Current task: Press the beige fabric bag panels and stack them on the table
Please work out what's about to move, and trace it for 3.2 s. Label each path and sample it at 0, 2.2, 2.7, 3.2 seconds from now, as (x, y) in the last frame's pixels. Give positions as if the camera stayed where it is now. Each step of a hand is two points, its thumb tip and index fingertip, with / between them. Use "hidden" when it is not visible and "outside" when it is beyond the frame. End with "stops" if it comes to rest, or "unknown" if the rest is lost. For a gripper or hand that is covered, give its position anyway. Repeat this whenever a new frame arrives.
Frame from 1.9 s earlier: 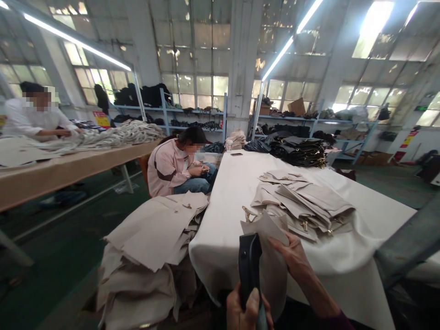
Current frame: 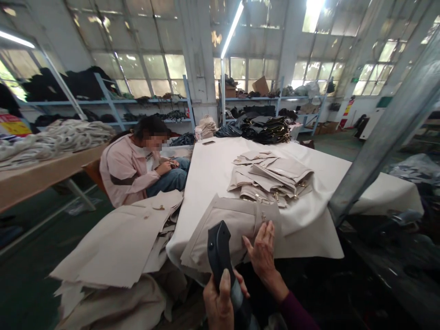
black handheld electric tool: (221, 258) hidden hidden (252, 230)
beige zippered bag panel: (234, 229) (219, 206) (221, 211) (221, 212)
right hand: (245, 234)/(261, 223) (244, 204)/(240, 207) (249, 215)/(248, 214) (265, 201)/(259, 204)

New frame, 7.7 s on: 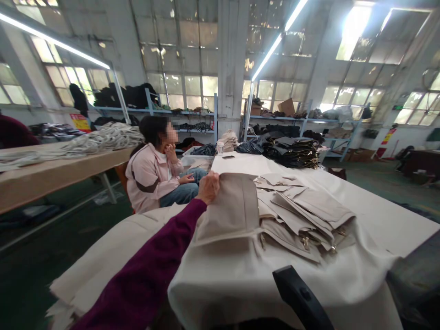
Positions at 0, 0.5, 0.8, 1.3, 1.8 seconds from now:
black handheld electric tool: hidden hidden hidden (259, 271) (287, 260)
beige zippered bag panel: (230, 209) (211, 239) (215, 255) (211, 258) (215, 258)
left hand: (219, 178)/(218, 181) (220, 262)/(233, 250) (219, 312)/(236, 289) (220, 315)/(237, 294) (217, 317)/(236, 295)

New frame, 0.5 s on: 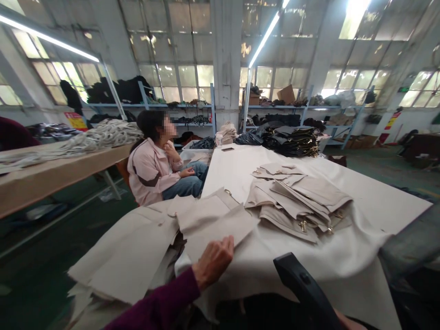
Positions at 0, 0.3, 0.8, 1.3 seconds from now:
black handheld electric tool: hidden hidden (258, 251) (283, 240)
beige zippered bag panel: (212, 225) (217, 240) (213, 243) (217, 243)
left hand: (221, 246)/(233, 235) (222, 288)/(237, 269) (223, 290)/(238, 273) (221, 292)/(237, 274)

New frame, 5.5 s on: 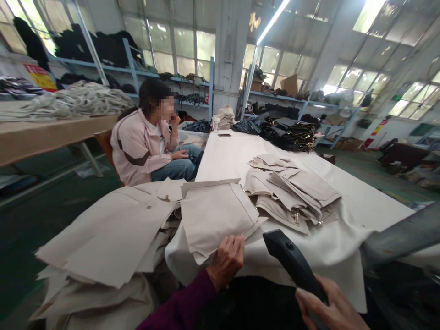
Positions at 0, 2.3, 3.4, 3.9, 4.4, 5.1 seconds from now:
black handheld electric tool: (292, 262) hidden (288, 265) (283, 267) (272, 300) (293, 286)
beige zippered bag panel: (217, 218) (227, 268) (232, 298) (237, 308) (234, 316) (237, 313)
left hand: (238, 246)/(245, 235) (228, 234)/(231, 233) (217, 272)/(218, 259) (222, 280)/(223, 266) (223, 280)/(228, 264) (219, 285)/(222, 273)

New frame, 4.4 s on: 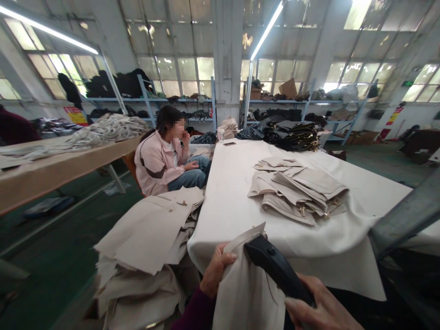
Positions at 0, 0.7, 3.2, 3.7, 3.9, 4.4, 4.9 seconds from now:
black handheld electric tool: (275, 267) (290, 253) hidden hidden hidden (297, 211) (293, 216)
beige zippered bag panel: (247, 289) (251, 287) (219, 150) stops
beige zippered bag panel: hidden hidden (299, 182) (284, 192) (281, 189) stops
left hand: (235, 255)/(239, 246) (232, 260)/(234, 253) (276, 183)/(279, 184) (268, 198)/(268, 207) (271, 197)/(272, 204) (272, 201)/(276, 206) (268, 202)/(270, 207)
right hand: (281, 289)/(280, 288) (291, 277)/(301, 295) unknown

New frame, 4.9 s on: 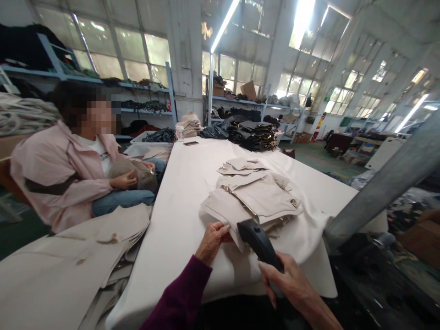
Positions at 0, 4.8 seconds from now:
black handheld electric tool: (261, 247) outside
beige zippered bag panel: (244, 204) outside
left hand: (232, 225)/(234, 230) (248, 314)/(242, 324)
right hand: (259, 265)/(266, 276) outside

